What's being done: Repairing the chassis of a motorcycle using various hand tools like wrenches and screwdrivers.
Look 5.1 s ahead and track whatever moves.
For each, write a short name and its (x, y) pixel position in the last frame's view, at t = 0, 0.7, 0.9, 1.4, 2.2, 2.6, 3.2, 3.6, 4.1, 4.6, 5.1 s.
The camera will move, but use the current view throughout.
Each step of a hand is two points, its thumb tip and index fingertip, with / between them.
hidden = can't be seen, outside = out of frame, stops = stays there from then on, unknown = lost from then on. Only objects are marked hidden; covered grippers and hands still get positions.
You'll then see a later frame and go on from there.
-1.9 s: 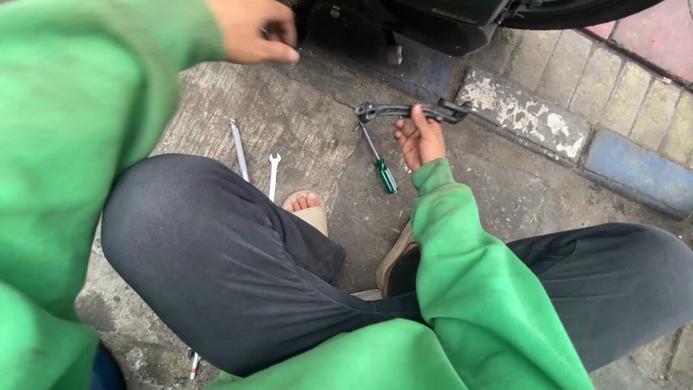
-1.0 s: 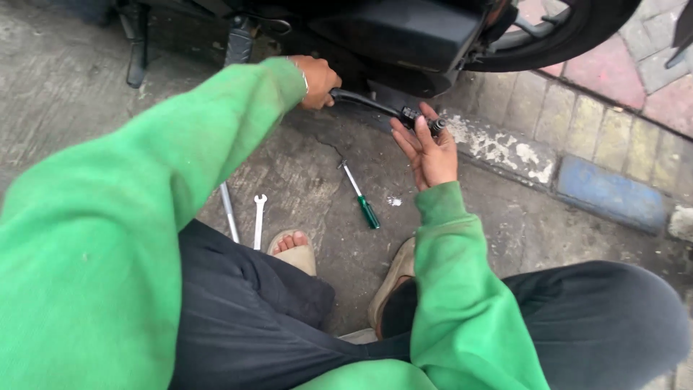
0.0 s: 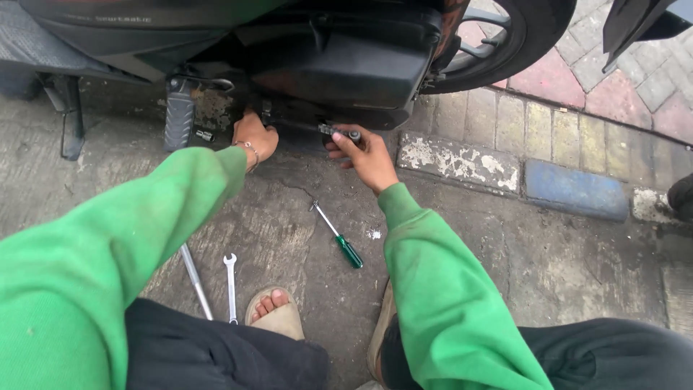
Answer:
left hand: (270, 128)/(255, 120) (262, 138)/(251, 134) (262, 132)/(251, 128) (262, 128)/(251, 126) (267, 130)/(259, 122) (264, 132)/(257, 125) (262, 135)/(257, 127) (261, 139)/(254, 128) (260, 136)/(252, 124) (249, 131)/(247, 130) (243, 129)/(242, 134)
right hand: (336, 137)/(335, 127) (346, 146)/(340, 139) (341, 156)/(336, 144) (336, 159)/(335, 142) (354, 146)/(350, 137) (356, 146)/(352, 134) (356, 144)/(352, 133) (355, 142)/(352, 131) (350, 148)/(350, 133) stops

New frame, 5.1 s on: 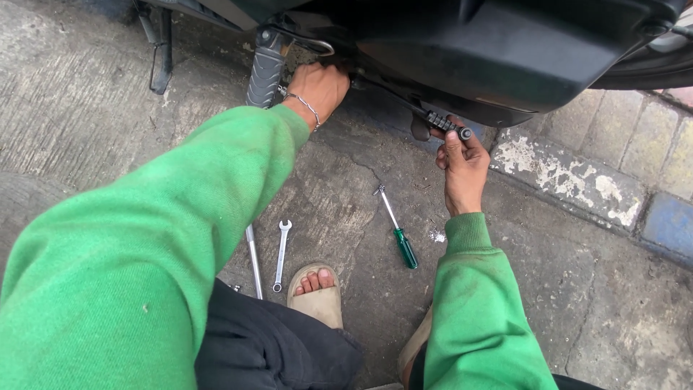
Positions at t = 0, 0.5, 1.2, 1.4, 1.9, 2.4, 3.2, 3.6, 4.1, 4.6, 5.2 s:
silver combination wrench: (281, 256) (281, 256) (281, 256) (281, 256) (281, 256) (281, 256) (281, 256) (281, 256) (283, 244) (270, 239) (301, 212)
small steel bolt: (379, 190) (379, 190) (379, 190) (379, 190) (379, 190) (382, 199) (351, 181) (339, 152) (371, 152) (446, 186) (620, 222)
left hand: (332, 80)/(330, 85) (335, 78)/(331, 84) (341, 139)/(319, 133) (341, 138)/(321, 141) (290, 274)/(294, 275) (305, 277)/(311, 274) (245, 282)/(247, 277) (280, 266)/(271, 254) (278, 266)/(273, 260) (262, 252)/(258, 254) (240, 218)/(239, 199)
right hand: (450, 134)/(452, 119) (452, 126)/(459, 113) (412, 152)/(418, 149) (398, 182)/(406, 179) (394, 222)/(405, 216) (386, 205)/(380, 192) (356, 177)/(360, 176) (350, 152)/(354, 146) (384, 145)/(378, 142) (441, 167)/(438, 169) (582, 189)/(555, 176)

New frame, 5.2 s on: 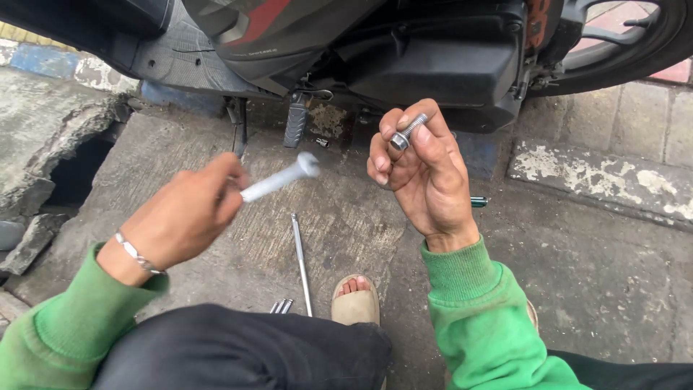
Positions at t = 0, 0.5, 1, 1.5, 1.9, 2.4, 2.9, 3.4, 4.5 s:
black kick-start lever: (400, 123) (400, 123) (400, 123) (400, 123) (400, 123) (400, 123) (406, 134) stops
silver combination wrench: (265, 186) (311, 256) (314, 280) (331, 283) (331, 282) (336, 279) (341, 281) (336, 288) (340, 291)
small steel bolt: (408, 131) (371, 143) (335, 128) (337, 120) (342, 119) (342, 121) stops
left hand: (234, 197)/(239, 190) (305, 269)/(303, 253) (314, 321)/(310, 312) (323, 321)/(323, 312) (319, 318)/(323, 304) (317, 313)/(322, 302) (320, 320)/(324, 307) (318, 324)/(323, 310) (312, 332)/(317, 321)
right hand: (420, 126)/(407, 125) (378, 141)/(374, 134) (341, 127)/(338, 122) (347, 122)/(341, 117) (348, 125)/(344, 119) (353, 131)/(352, 129) (416, 132)/(404, 138) (381, 153)/(373, 154) (500, 160)/(500, 147)

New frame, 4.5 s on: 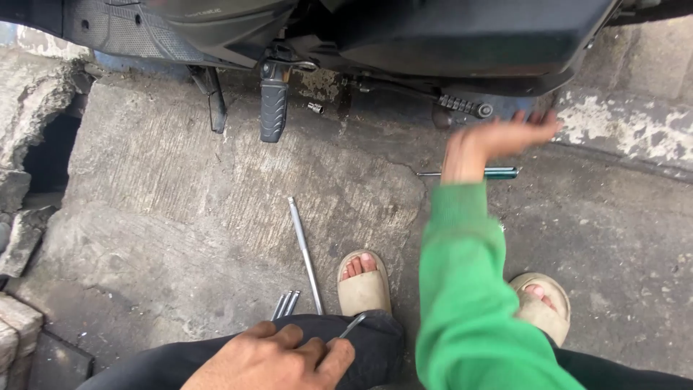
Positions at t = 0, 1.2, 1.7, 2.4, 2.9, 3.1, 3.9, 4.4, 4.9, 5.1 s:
silver combination wrench: (349, 328) (345, 139) (351, 102) (356, 112) (334, 123) (353, 141) (411, 146) (398, 163) (401, 168) (402, 170)
small steel bolt: (349, 82) (349, 82) (349, 82) (349, 82) (349, 82) (349, 82) (357, 68) stops
left hand: (319, 364)/(325, 349) (343, 125)/(326, 134) (359, 75)/(343, 99) (364, 90)/(347, 113) (335, 116)/(336, 119) (348, 133)/(351, 142) (354, 71)/(353, 68) (348, 67)/(351, 82) (351, 66)/(352, 93) (350, 89)/(343, 77)
right hand: (555, 129)/(552, 104) (460, 93)/(483, 100) (454, 91)/(476, 84) (461, 87)/(475, 89) (459, 99)/(476, 100) (394, 136)/(414, 124) (406, 150)/(398, 147) (393, 164)/(388, 159) (395, 170)/(390, 165) (396, 172)/(390, 167)

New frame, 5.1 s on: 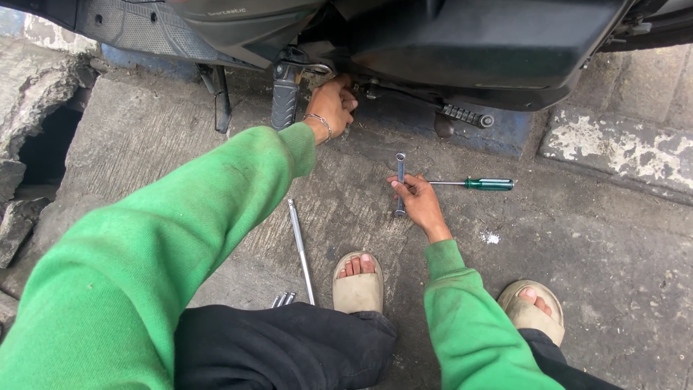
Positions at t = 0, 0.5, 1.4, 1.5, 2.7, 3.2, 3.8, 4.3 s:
silver combination wrench: (401, 184) (394, 192) (385, 202) (382, 203) (383, 202) (383, 203) (378, 178) (359, 99)
left hand: (355, 103)/(348, 92) (370, 108)/(352, 95) (354, 93)/(359, 90) (353, 93)/(359, 82) (354, 78)/(352, 91) (351, 83)/(352, 85) (370, 163)/(362, 157) (357, 135)/(347, 100)
right hand: (395, 186)/(390, 181) (390, 193)/(385, 188) (380, 203)/(376, 199) (377, 203)/(373, 200) (380, 201)/(375, 198) (380, 201)/(376, 198) (376, 167)/(371, 178) (357, 101)/(363, 116)

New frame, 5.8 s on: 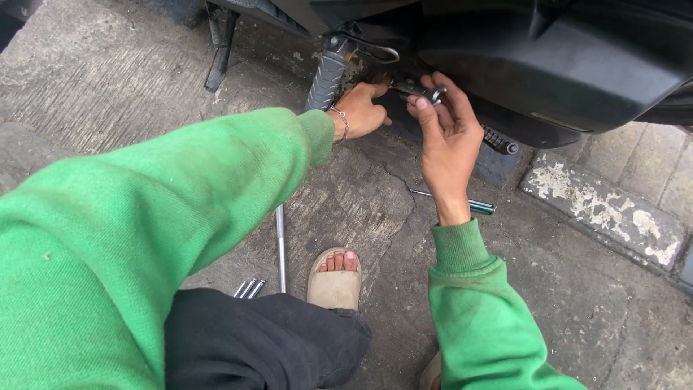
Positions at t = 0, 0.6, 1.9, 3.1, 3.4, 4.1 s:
silver combination wrench: (415, 90) (378, 123) (354, 86) (363, 137) (370, 137) (379, 132)
left hand: (381, 113)/(379, 91) (387, 104)/(383, 93) (354, 90)/(355, 84) (370, 122)/(365, 127) (381, 123)/(375, 128) (397, 119)/(383, 139)
right hand: (420, 100)/(437, 74) (347, 179)/(371, 144) (501, 144)/(478, 141) (586, 168)/(600, 152) (555, 149)/(591, 129) (549, 143)/(587, 129)

